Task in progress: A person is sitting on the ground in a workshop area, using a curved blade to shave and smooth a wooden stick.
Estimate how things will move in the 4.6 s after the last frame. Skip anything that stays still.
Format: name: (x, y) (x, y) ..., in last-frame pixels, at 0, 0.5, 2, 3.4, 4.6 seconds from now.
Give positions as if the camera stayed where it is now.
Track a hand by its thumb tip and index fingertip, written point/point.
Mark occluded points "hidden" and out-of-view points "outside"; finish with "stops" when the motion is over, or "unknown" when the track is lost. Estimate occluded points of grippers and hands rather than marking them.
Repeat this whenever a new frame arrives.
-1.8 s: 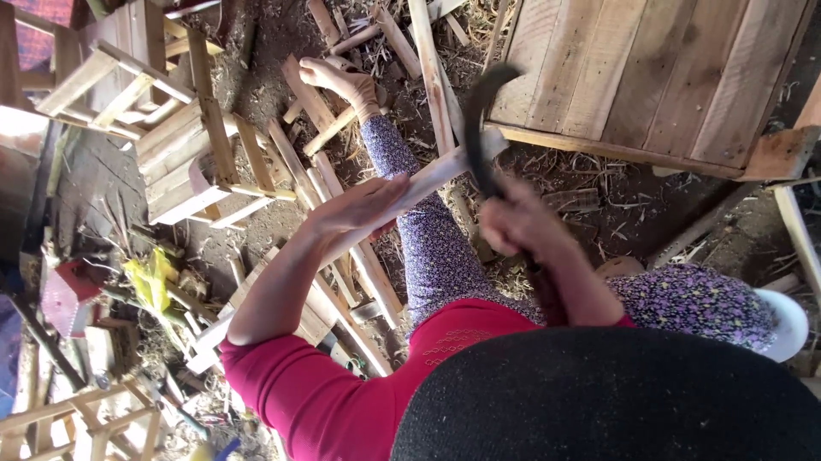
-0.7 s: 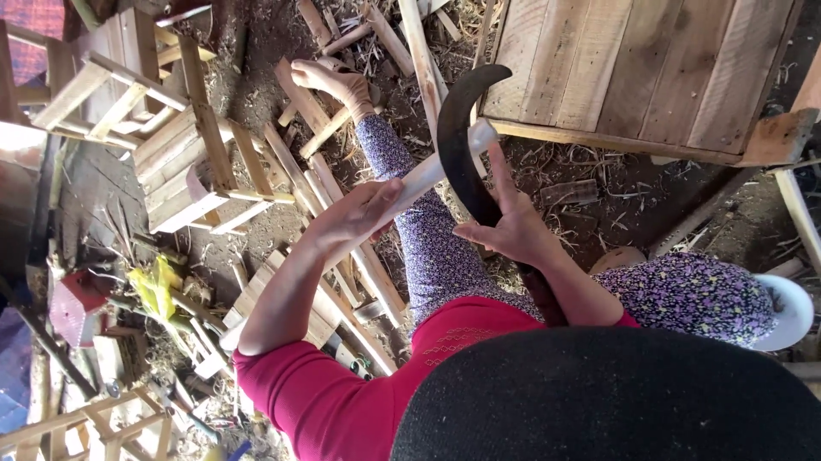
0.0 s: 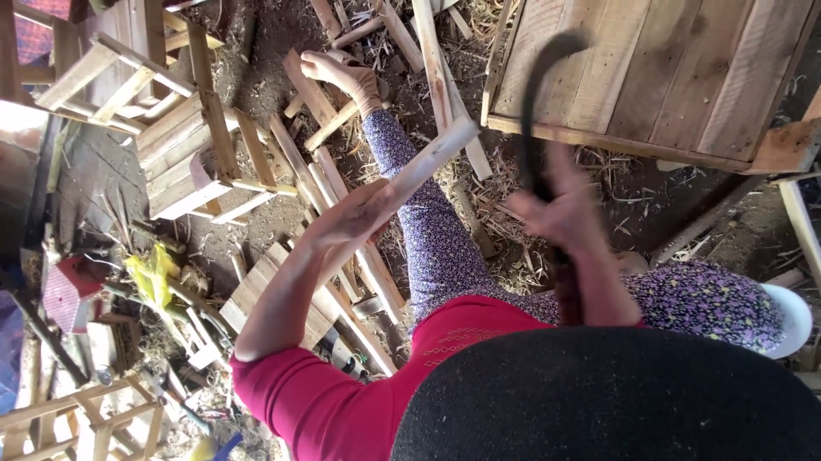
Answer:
curved billhook knife: (536, 186) (453, 228) (545, 270) (513, 274) (487, 282)
pale shaved wooden stick: (375, 211) (399, 215) (508, 273) (490, 267) (462, 277)
left hand: (390, 186)/(399, 210) (413, 172)/(416, 217) (532, 247)/(530, 267) (497, 257)/(499, 270) (469, 262)/(475, 278)
right hand: (504, 196)/(545, 108) (445, 243)/(431, 186) (546, 287)/(559, 249) (512, 279)/(513, 278) (489, 292)/(495, 285)

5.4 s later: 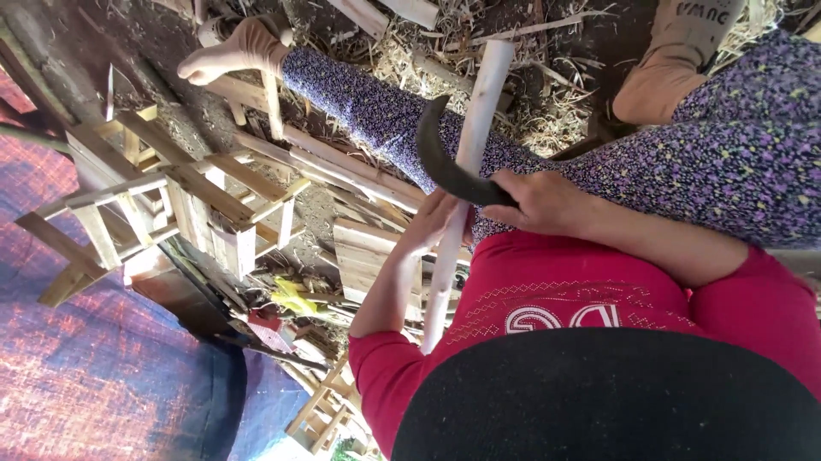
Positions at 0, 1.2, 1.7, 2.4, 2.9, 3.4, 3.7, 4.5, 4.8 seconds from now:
curved billhook knife: (485, 193) (491, 182) (492, 174) (508, 159) (518, 151) (502, 182) (500, 184) (502, 180) (504, 193)
left hand: (457, 189)/(478, 190) (452, 179)/(478, 193) (453, 184)/(479, 173) (449, 184)/(477, 172) (454, 189)/(480, 196) (450, 184)/(480, 210) (450, 187)/(482, 208) (450, 188)/(481, 194) (455, 199)/(487, 201)
right hand: (489, 210)/(500, 184) (489, 199)/(501, 177) (493, 199)/(504, 180) (501, 192)/(511, 170) (514, 178)/(529, 158) (505, 203)/(518, 184) (504, 198)/(515, 184) (499, 194)/(510, 177) (501, 206)/(511, 187)

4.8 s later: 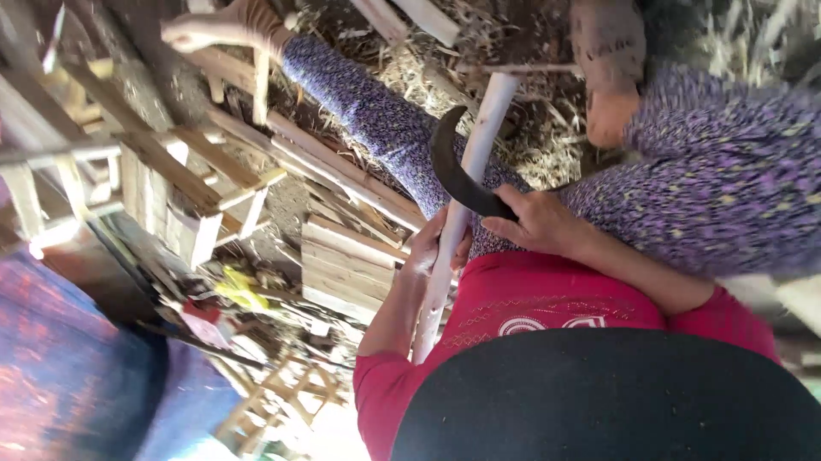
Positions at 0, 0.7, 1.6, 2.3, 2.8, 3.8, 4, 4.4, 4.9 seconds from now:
curved billhook knife: (490, 206) (470, 183) (466, 172) (459, 166) (483, 166) (524, 179) (519, 179) (520, 176) (516, 164)
pale shaved wooden stick: (457, 220) (463, 230) (477, 225) (491, 224) (489, 187) (506, 184) stops
pair of long wooden slats: (403, 15) (403, 15) (403, 15) (403, 15) (403, 15) (403, 15) (403, 15) outside (253, 43)
left hand: (439, 207)/(469, 212) (426, 228)/(454, 214) (432, 244)/(448, 221) (450, 235)/(461, 215) (483, 201)/(462, 191) outside outside outside (335, 64)/(341, 55)
right hand: (487, 219)/(495, 201) (441, 206)/(448, 186) (430, 220)/(435, 208) (426, 218)/(433, 208) (447, 218)/(451, 202) (488, 214)/(487, 187) (489, 204)/(489, 178) (490, 210)/(490, 187) (478, 212)/(474, 187)

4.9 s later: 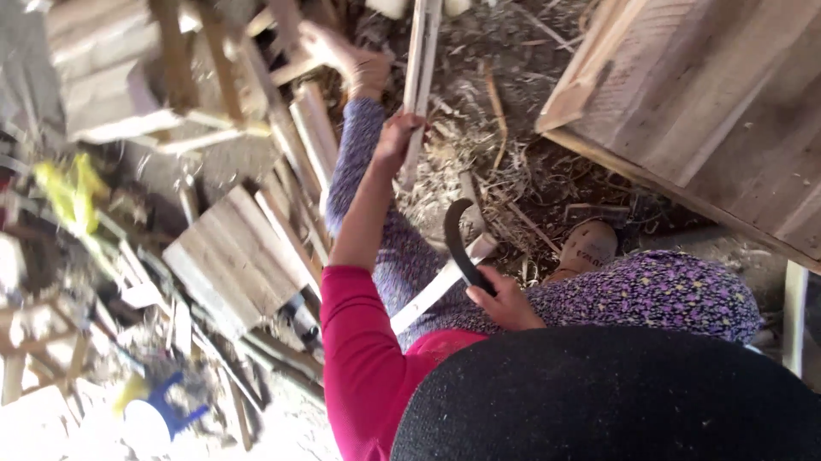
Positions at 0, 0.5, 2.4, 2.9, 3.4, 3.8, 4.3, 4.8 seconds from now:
curved billhook knife: (477, 279) (488, 273) (500, 289) (500, 289) (500, 289) (500, 289) (463, 273) (465, 278)
pale shaved wooden stick: (434, 291) (434, 291) (434, 291) (434, 291) (434, 291) (434, 291) (434, 291) (426, 309)
pair of long wooden slats: (421, 61) (254, 192) (328, 278) stops
large wooden plank chair frame: (706, 109) (706, 109) (695, 103) (677, 103) (518, 81) (511, 113) (441, 172) (441, 172)
left hand: (421, 120)/(422, 118) (318, 279)/(298, 279) (523, 80)/(528, 54) (513, 134)/(491, 93) (392, 156)/(382, 133) (380, 158)/(362, 139) (395, 316)/(374, 304) (441, 318)/(422, 300)
right hand: (466, 294)/(469, 274) (475, 292)/(472, 280) outside outside unknown

